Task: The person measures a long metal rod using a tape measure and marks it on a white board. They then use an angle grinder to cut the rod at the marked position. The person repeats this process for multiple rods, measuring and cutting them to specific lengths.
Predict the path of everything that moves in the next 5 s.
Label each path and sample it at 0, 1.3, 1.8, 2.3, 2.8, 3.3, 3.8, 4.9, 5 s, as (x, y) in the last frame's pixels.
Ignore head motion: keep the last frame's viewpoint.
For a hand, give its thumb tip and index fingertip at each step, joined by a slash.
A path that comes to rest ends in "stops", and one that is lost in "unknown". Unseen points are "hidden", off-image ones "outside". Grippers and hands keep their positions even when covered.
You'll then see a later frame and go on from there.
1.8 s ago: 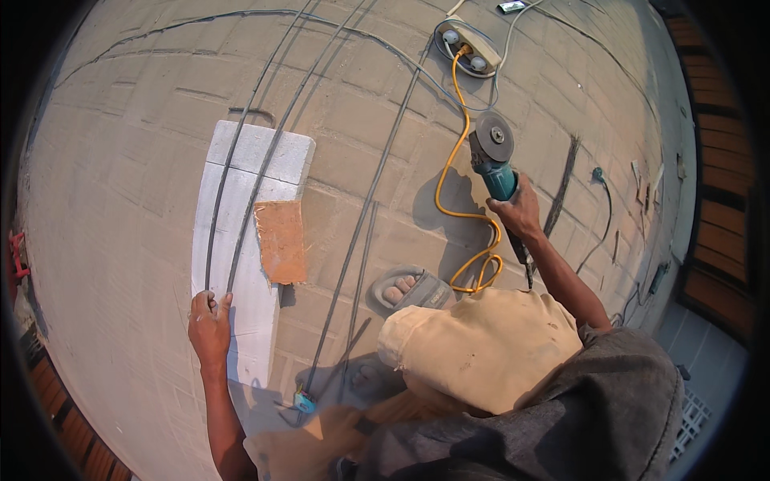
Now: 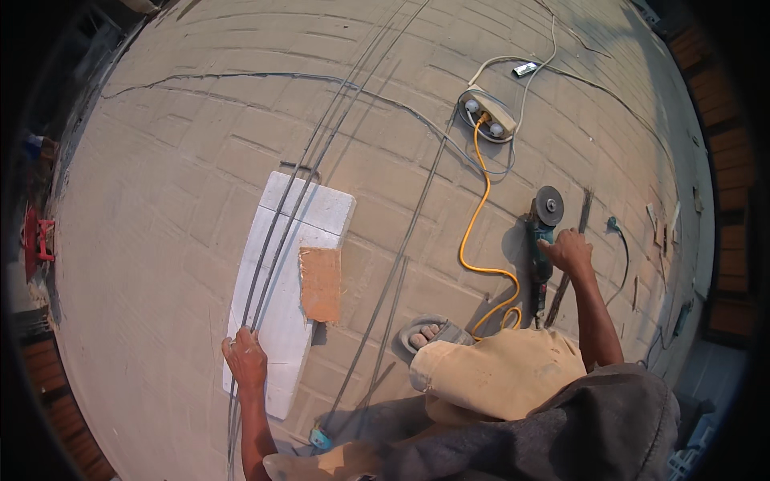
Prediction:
teal angle grinder: (541, 240) (534, 265) stops
long metal rod: (280, 247) (101, 245) (103, 333) (173, 357) (201, 355) (253, 332) (267, 324) (245, 380) (245, 380)
short metal rod piece: hidden hidden hidden hidden hidden outside (252, 174) (275, 168) (275, 168)
left hand: (253, 336)/(248, 335) (168, 393)/(170, 391) (168, 374)/(172, 373) (215, 341)/(213, 343) (233, 333)/(230, 335) (262, 335)/(260, 340) (277, 332)/(273, 338) (240, 336)/(232, 328) (240, 334)/(232, 326)
right hand: (538, 241)/(559, 229) outside outside (529, 125)/(536, 116) (531, 96)/(524, 76) outside (241, 172)/(246, 171) (347, 58)/(348, 63) (345, 47)/(345, 52)

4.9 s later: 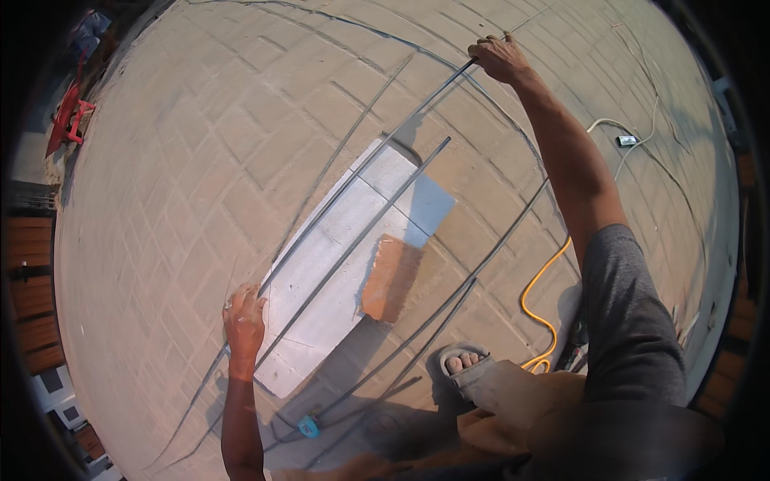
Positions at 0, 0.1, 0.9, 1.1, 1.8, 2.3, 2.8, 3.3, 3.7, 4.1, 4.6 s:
long metal rod: (301, 308) (301, 308) (301, 308) (301, 308) (301, 308) (301, 308) (301, 308) (301, 308) (301, 308) (252, 360) (217, 360)
long metal rod: (325, 210) (323, 209) (367, 233) (382, 239) (313, 295) (290, 322) (286, 311) (280, 328) (274, 333) stops
short metal rod piece: hidden hidden hidden hidden hidden hidden hidden hidden (588, 52) (450, 87) (287, 226)
left hand: (264, 299)/(256, 287) (266, 298)/(259, 287) (358, 285)/(336, 235) (380, 271)/(364, 225) (294, 360)/(262, 338) (277, 361)/(261, 345) (261, 348)/(255, 335) (215, 343)/(193, 332) (255, 353)/(241, 337) (254, 350)/(248, 349) (228, 319)/(226, 314)
right hand: (482, 56)/(480, 61) (487, 46)/(485, 50) (549, 7)/(563, 18) outside (318, 261)/(318, 250) (349, 266)/(349, 260) (340, 256)/(336, 250) (290, 174)/(290, 168) (613, 29)/(606, 24) (462, 104)/(459, 101) (366, 226)/(366, 213)

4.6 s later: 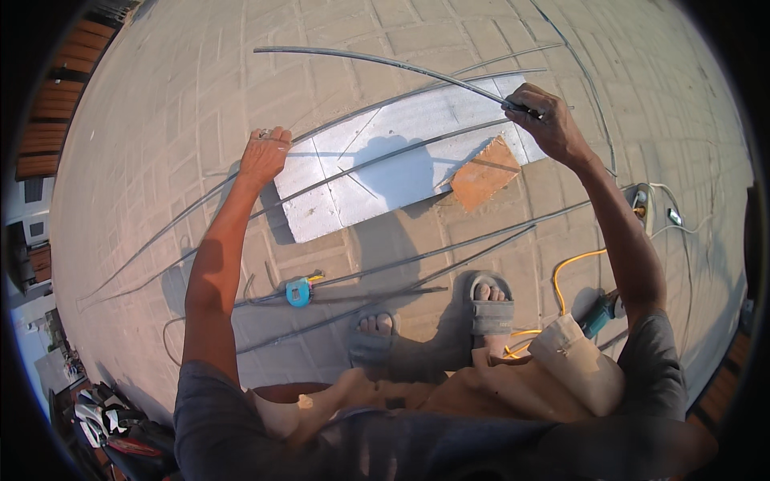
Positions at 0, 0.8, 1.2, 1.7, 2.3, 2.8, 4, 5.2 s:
long metal rod: (292, 141) (255, 175) stops
long metal rod: (313, 186) (300, 195) (332, 172) (387, 158) (411, 148) (414, 146) (337, 175) (356, 162)
short metal rod piece: (439, 76) (456, 134) (462, 130) (496, 120) (486, 123) (496, 123) (471, 133) (479, 127)
left hand: (283, 146)/(283, 141) (232, 233)/(228, 229) (246, 220)/(239, 219) (289, 188)/(281, 175) (402, 147)/(400, 124) (407, 151)/(401, 147) (356, 173)/(351, 168) (362, 166)/(354, 162)
right hand: (508, 112)/(508, 106) (441, 149)/(427, 141) (501, 119)/(495, 117) (533, 124)/(521, 114) (527, 121)/(520, 116) (524, 121)/(521, 120) (534, 118)/(527, 115) (571, 117)/(568, 116)

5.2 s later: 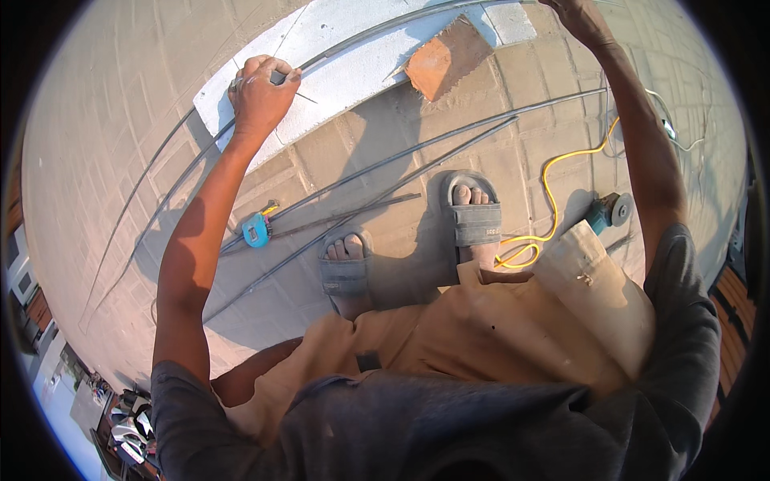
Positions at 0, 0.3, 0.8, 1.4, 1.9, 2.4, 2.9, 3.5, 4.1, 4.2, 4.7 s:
long metal rod: (289, 72) (281, 78) (292, 72) (294, 73) (301, 67) (305, 64) (264, 87) (254, 101) (251, 105) (257, 100) (291, 82)
short metal rod piece: (433, 10) (511, 84) (486, 88) stops
left hand: (295, 75)/(286, 73) (292, 77)/(283, 73) (296, 75)/(287, 71) (293, 76)/(283, 71) (289, 83)/(281, 81) (291, 82)/(283, 79) (296, 81)/(286, 78) (301, 79)/(287, 67) (301, 79)/(284, 68) (302, 78)/(285, 67) (183, 162)/(176, 149)
right hand: outside (565, 64)/(561, 58) (518, 74)/(513, 71) (459, 166)/(460, 163) (451, 172)/(457, 169) (446, 176)/(450, 170) (376, 121)/(376, 114) (311, 70)/(317, 63) (318, 58)/(319, 51) (320, 58)/(318, 50) (474, 29)/(488, 28)

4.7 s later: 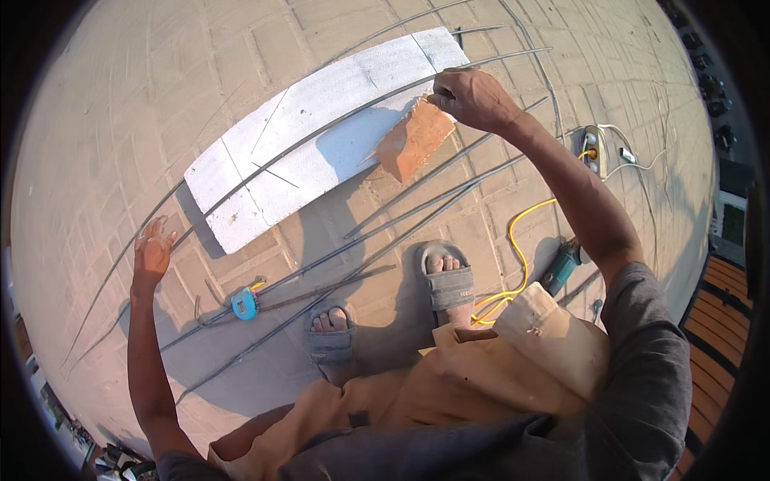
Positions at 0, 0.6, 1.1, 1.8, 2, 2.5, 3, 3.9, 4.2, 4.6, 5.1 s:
teal angle grinder: (562, 267) (562, 267) (562, 267) (562, 267) (562, 267) (562, 267) (562, 267) (482, 118) (438, 119) (443, 126) (423, 129)
long metal rod: (271, 164) (244, 185) (254, 164) (311, 126) (297, 161) stops
orange broken brick piece: (414, 141) (414, 141) (414, 141) (414, 141) (411, 137) (507, 125) stops
left hand: (172, 233)/(165, 219) (173, 255)/(167, 250) (206, 210)/(197, 214) (273, 172)/(261, 159) (367, 160)/(357, 127) (289, 148)/(282, 123) (233, 143)/(226, 127) (479, 95)/(459, 92) (440, 94)/(426, 95) (448, 111)/(432, 112) (430, 108)/(409, 109)
right hand: (432, 107)/(445, 104) (459, 88)/(443, 69) (514, 58)/(518, 60) (500, 122)/(503, 126) (443, 127)/(448, 138) (540, 139)/(548, 137) (534, 276)/(552, 285) (464, 172)/(464, 123) (469, 180)/(429, 167) (456, 195)/(430, 184) (438, 189)/(416, 182)

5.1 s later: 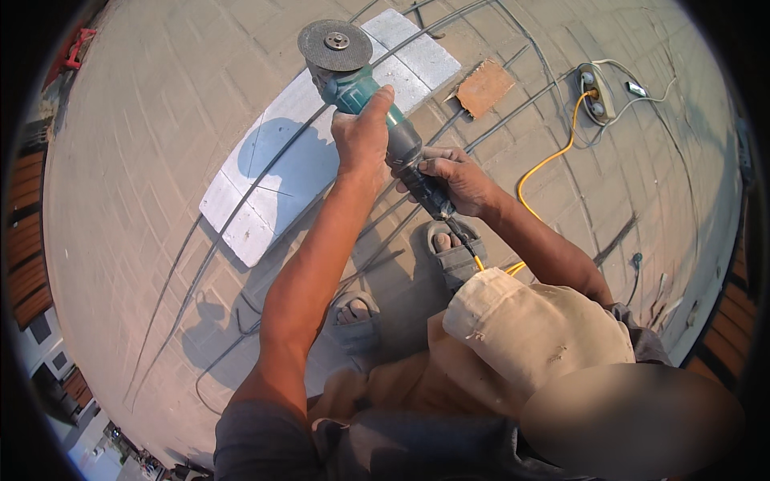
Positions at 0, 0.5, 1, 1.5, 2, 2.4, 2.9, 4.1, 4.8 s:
teal angle grinder: (375, 114) (379, 118) (377, 111) (379, 119) (372, 116) (373, 118) (384, 90) (382, 95) (392, 93)
long metal rod: (259, 180) (259, 180) (259, 180) (259, 180) (259, 180) (259, 180) (259, 180) (271, 177) (275, 171)
left hand: (390, 91)/(376, 97) (395, 92)/(380, 99) (389, 88)/(387, 92) (389, 93)/(384, 99) (385, 93)/(376, 95) (388, 85)/(374, 96) (386, 85)/(371, 91) (212, 239)/(215, 258) (219, 233)/(217, 256)
right hand: (422, 166)/(400, 165) (427, 172)/(400, 169) (429, 167)/(400, 168) (428, 168)/(400, 179) (423, 162)/(400, 163) (393, 178)/(397, 120) (379, 139)/(379, 112) (388, 128)/(389, 109) (396, 132)/(397, 115)

